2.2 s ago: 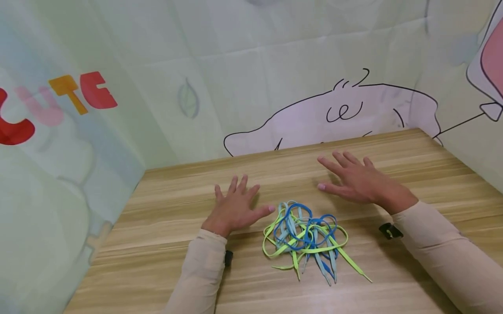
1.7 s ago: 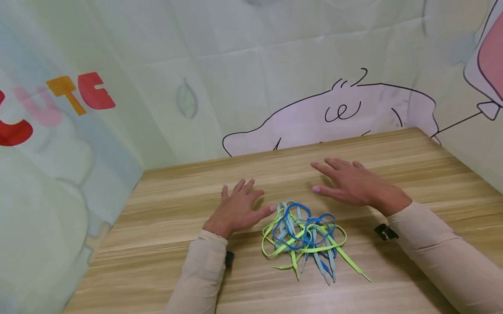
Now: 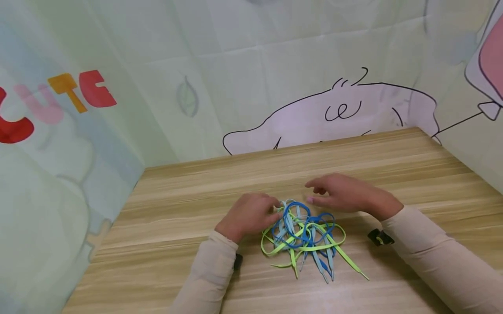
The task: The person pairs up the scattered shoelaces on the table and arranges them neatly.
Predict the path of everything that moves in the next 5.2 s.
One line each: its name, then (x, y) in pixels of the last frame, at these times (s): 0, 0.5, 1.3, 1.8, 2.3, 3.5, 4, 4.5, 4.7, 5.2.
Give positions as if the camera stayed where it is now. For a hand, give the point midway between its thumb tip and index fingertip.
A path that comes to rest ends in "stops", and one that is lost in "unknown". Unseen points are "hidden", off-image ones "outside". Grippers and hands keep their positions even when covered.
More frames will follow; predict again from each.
blue shoelace: (294, 204) (294, 204) (292, 205) (293, 202) (291, 192) (276, 178) (273, 175) stops
left hand: (271, 210) (271, 220) (270, 208) (274, 201) (274, 192) (254, 173) (250, 173) (252, 177) (253, 178) (246, 177)
right hand: (296, 193) (292, 202) (287, 206) (288, 210) (291, 215) (297, 195) (305, 185) (312, 173) (314, 171) (316, 168)

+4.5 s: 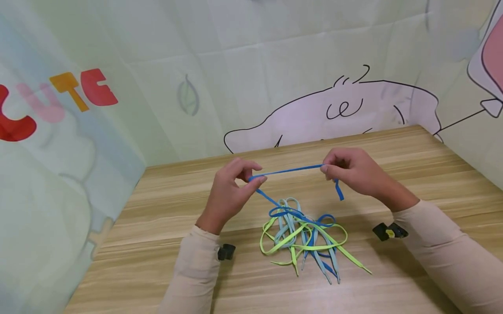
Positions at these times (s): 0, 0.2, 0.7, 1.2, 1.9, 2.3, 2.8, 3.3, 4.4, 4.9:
blue shoelace: (273, 173) (274, 173) (275, 169) (275, 166) (275, 162) (276, 160) (278, 156) (280, 156) (288, 153) (290, 153)
left hand: (254, 175) (254, 176) (248, 175) (241, 171) (232, 166) (228, 164) (221, 160) (217, 160) stops
right hand: (313, 171) (315, 169) (317, 165) (320, 162) (323, 158) (325, 156) (329, 153) (329, 153) (343, 148) (345, 146)

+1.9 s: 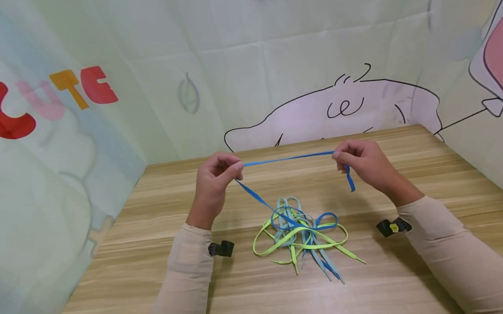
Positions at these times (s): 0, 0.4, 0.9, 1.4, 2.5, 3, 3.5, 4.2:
blue shoelace: (275, 160) (276, 159) (278, 155) (280, 155) (288, 152) (291, 152) (293, 153) (295, 152)
left hand: (232, 164) (228, 163) (221, 159) stops
right hand: (324, 157) (326, 155) (330, 152) (330, 152) (344, 147) (346, 146) (347, 143) (351, 143)

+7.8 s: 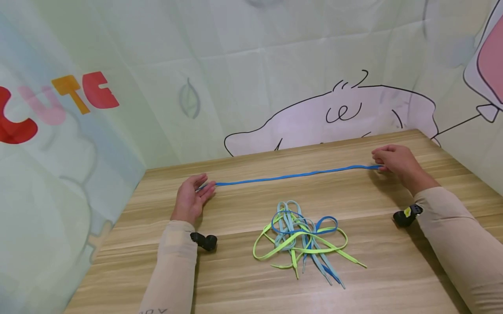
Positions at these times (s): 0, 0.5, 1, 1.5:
right hand: (361, 153) (358, 155) (354, 156) (349, 161)

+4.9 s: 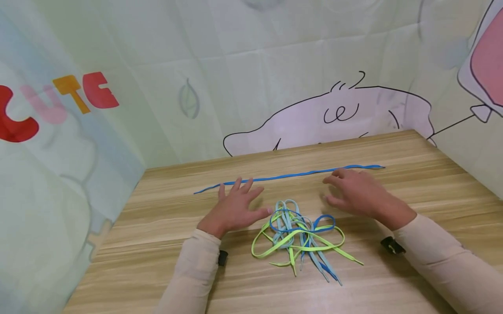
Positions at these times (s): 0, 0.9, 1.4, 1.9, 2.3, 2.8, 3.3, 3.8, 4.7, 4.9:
blue shoelace: (302, 230) (302, 230) (302, 230) (302, 230) (302, 230) (293, 221) (291, 217) (288, 212) (281, 203) (281, 202)
left hand: (257, 197) (265, 204) (267, 210) (269, 218) (271, 220) (276, 211) (278, 211) (278, 206) (273, 199) (273, 199)
right hand: (314, 189) (308, 199) (306, 202) (301, 206) (299, 212) (294, 214) (293, 217) (291, 222) (298, 225) (300, 221)

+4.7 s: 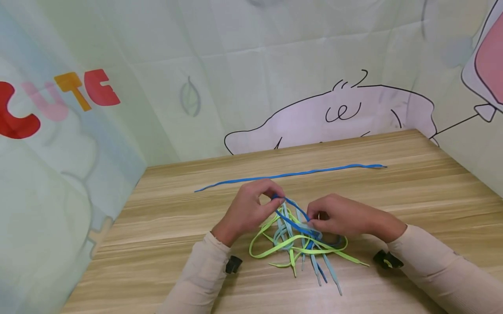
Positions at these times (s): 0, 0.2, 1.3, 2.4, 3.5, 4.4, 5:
blue shoelace: (282, 202) (281, 201) (276, 195) (272, 190) (272, 186) (271, 179) (272, 177)
left hand: (274, 198) (273, 198) (267, 194) (262, 189) (261, 186) (255, 183) (252, 180)
right hand: (299, 224) (301, 220) (303, 203) (303, 193) (309, 191) (321, 178) (328, 170)

